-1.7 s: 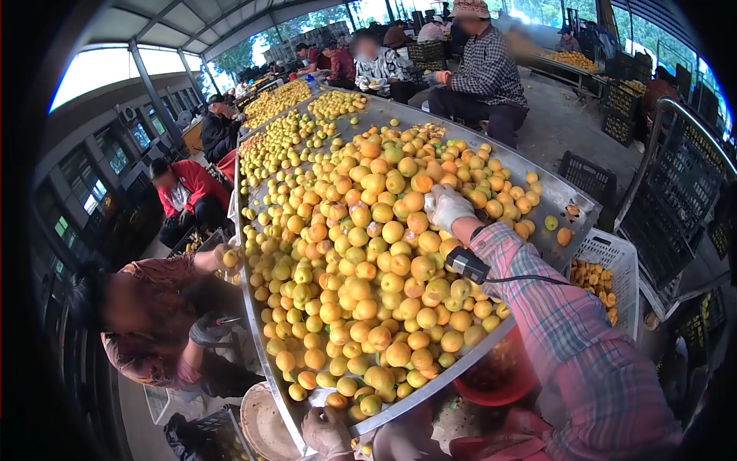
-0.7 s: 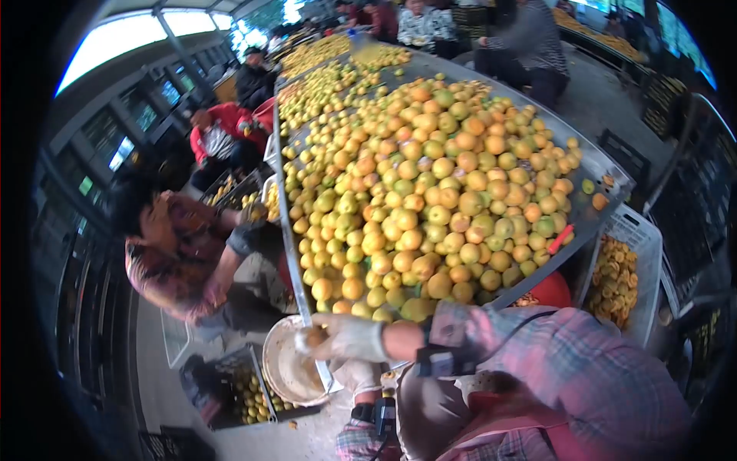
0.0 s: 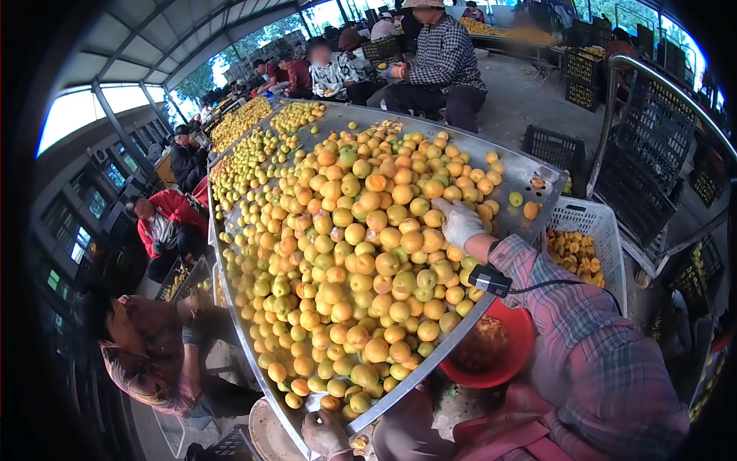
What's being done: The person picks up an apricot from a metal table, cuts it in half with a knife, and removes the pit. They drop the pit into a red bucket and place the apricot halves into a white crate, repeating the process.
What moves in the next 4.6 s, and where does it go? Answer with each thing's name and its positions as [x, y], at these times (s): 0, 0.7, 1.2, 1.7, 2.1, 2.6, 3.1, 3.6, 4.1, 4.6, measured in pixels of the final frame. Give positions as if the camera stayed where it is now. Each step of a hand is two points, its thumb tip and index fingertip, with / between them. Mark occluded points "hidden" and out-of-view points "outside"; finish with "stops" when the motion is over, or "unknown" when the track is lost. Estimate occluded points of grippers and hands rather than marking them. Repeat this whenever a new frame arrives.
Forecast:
yellow apricot: hidden [443, 201] [327, 390] hidden hidden hidden hidden hidden hidden hidden
small yellow-green apricot: hidden hidden hidden hidden hidden hidden [453, 201] [380, 364] [260, 426] hidden
right hand: [442, 221]/[436, 201] [445, 205]/[442, 195] [338, 400]/[321, 379] [406, 262]/[397, 245] [449, 215]/[445, 205] [449, 215]/[443, 203] [451, 205]/[451, 194] [384, 363]/[382, 353] [268, 416]/[263, 399] [365, 261]/[360, 254]

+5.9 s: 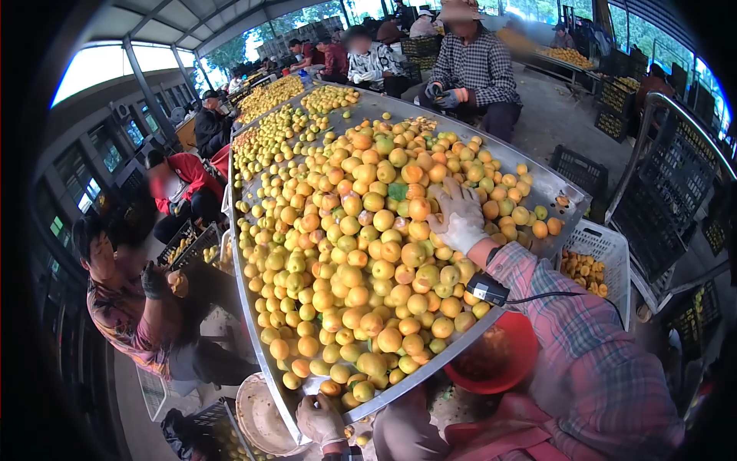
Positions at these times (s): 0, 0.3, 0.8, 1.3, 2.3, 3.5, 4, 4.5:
large blemished apricot: hidden hidden hidden hidden [406, 225] [411, 229] [464, 370] [485, 395]
left hand: [320, 395]/[317, 403] [318, 395]/[316, 402] [318, 398]/[317, 402] [317, 396]/[316, 402] [318, 396]/[317, 402] [318, 396]/[318, 403] [320, 398]/[307, 393] [481, 410]/[482, 388]
right hand: [435, 215]/[438, 188] [412, 232]/[409, 209] [412, 283]/[418, 250] [410, 322]/[401, 289] [406, 234]/[404, 222] [411, 240]/[409, 212] [461, 380]/[459, 357] [482, 408]/[483, 377]

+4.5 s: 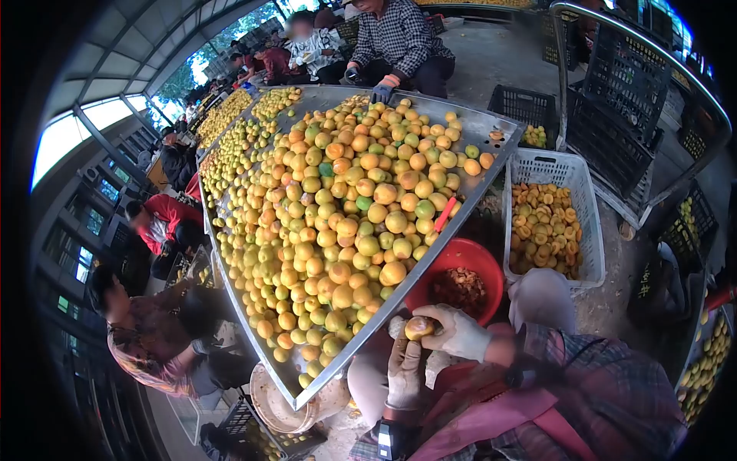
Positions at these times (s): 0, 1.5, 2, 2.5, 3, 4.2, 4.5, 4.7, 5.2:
red-handled knife: [444, 216] [439, 227] [431, 342] [438, 347] [432, 374] [342, 414] [312, 420] [294, 422] [273, 411]
large blemished apricot: [419, 328] [394, 364] [396, 375] [407, 382] [398, 394] [336, 427] [311, 431] [294, 431] [274, 422]
left hand: [411, 341]/[417, 322] [385, 373]/[388, 353] [388, 388]/[392, 360] [395, 396]/[401, 365] [386, 411]/[396, 373] [326, 445]/[332, 404] [304, 449]/[311, 413] [288, 446]/[295, 415] [266, 432]/[278, 409]
right hand: [422, 342]/[416, 312] [445, 223]/[440, 221] [436, 345]/[421, 342] [438, 351]/[428, 354] [429, 388]/[430, 382] [343, 421]/[341, 407] [312, 422]/[312, 412] [293, 418]/[292, 411] [272, 409]/[272, 404]

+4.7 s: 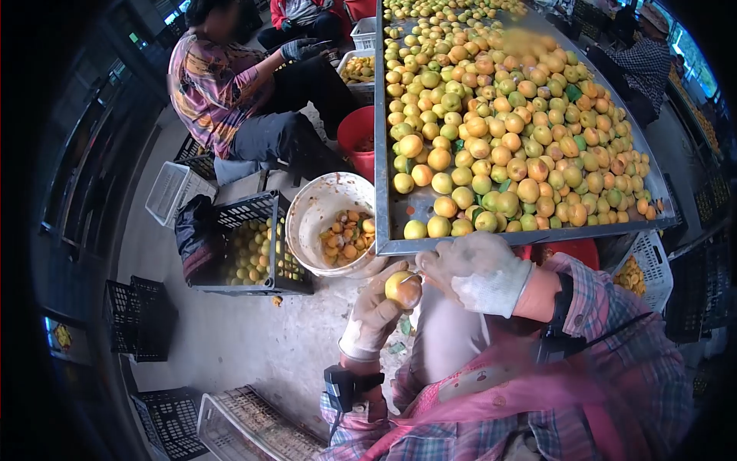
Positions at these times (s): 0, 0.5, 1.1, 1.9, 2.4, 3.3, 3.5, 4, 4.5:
red-handled knife: [419, 275] [365, 238] [357, 226] [339, 210] [331, 220] [345, 235] [343, 238] [329, 219] [327, 184]
large blemished apricot: [403, 288] [357, 255] [338, 226] [320, 231] [317, 240] [324, 238] [325, 238] [331, 242] [315, 247]
left hand: [390, 307]/[404, 264] [340, 261]/[363, 240] [327, 229]/[337, 217] [324, 234]/[312, 225] [309, 245]/[312, 231] [324, 243]/[314, 231] [330, 244]/[314, 231] [340, 250]/[318, 235] [315, 253]/[308, 240]
right hand: [434, 272]/[437, 262] [376, 238]/[379, 230] [357, 232]/[370, 229] [322, 204]/[328, 221] [335, 223]/[335, 214] [343, 240]/[351, 236] [337, 244]/[348, 241] [325, 230]/[331, 234] [341, 190]/[321, 174]

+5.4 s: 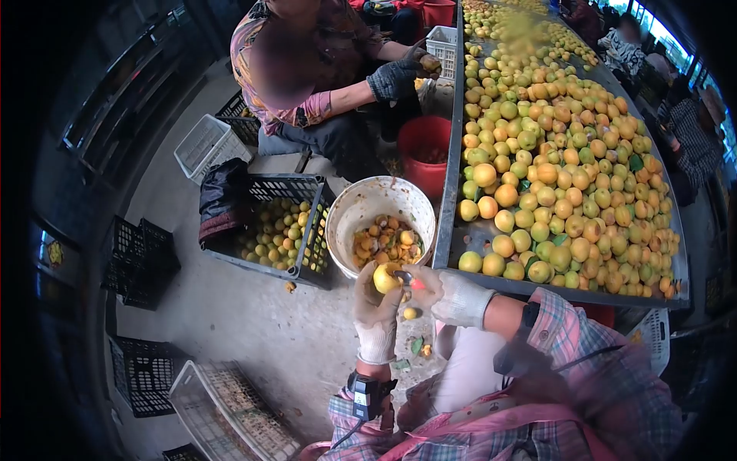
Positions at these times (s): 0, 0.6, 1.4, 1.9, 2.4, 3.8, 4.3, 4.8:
red-handled knife: [413, 282] [465, 242] [633, 376] [634, 375] hidden [621, 369] [624, 359] [637, 359]
large blemished apricot: [388, 278] [404, 297] [614, 385] [627, 381] hidden [613, 375] [611, 375] [618, 389]
left hand: [397, 288]/[374, 263] [409, 306]/[396, 282] [615, 389]/[620, 371] [633, 383]/[630, 365] [588, 382]/[578, 356] [617, 376]/[614, 362] [615, 382]/[610, 356] [622, 407]/[616, 370]
right hand: [412, 291]/[408, 267] [474, 254]/[469, 225] [623, 401]/[638, 390] [644, 412]/[664, 380] unknown

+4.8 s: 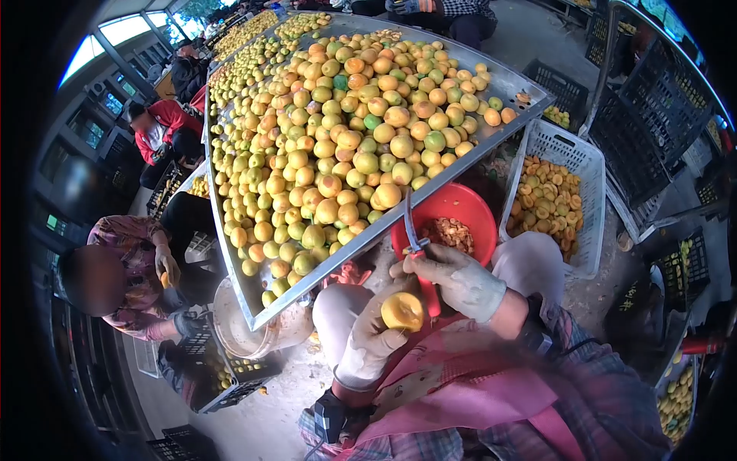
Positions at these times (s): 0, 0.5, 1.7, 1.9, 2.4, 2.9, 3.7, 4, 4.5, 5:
red-handled knife: [419, 256] [436, 272] [419, 304] [418, 305] [420, 306] [423, 311] [423, 306] [425, 306] stops
large blemished apricot: [402, 312] [385, 300] [379, 298] [383, 297] [380, 298] [384, 304] [385, 300] stops
left hand: [399, 338]/[405, 287] [402, 321]/[382, 279] [375, 311]/[383, 275] [383, 311]/[388, 275] [382, 316]/[389, 279] [390, 326]/[390, 279] [393, 318]/[390, 277] [391, 319]/[391, 273] [409, 315]/[389, 278] [413, 314]/[383, 277]
right hand: [414, 262]/[403, 268] [430, 295]/[438, 276] [423, 315]/[422, 304] [421, 317]/[419, 304] [423, 319]/[423, 301] [425, 327]/[426, 306] [422, 323]/[427, 302] [428, 321]/[428, 301] [426, 320]/[431, 300] [431, 316]/[428, 294]

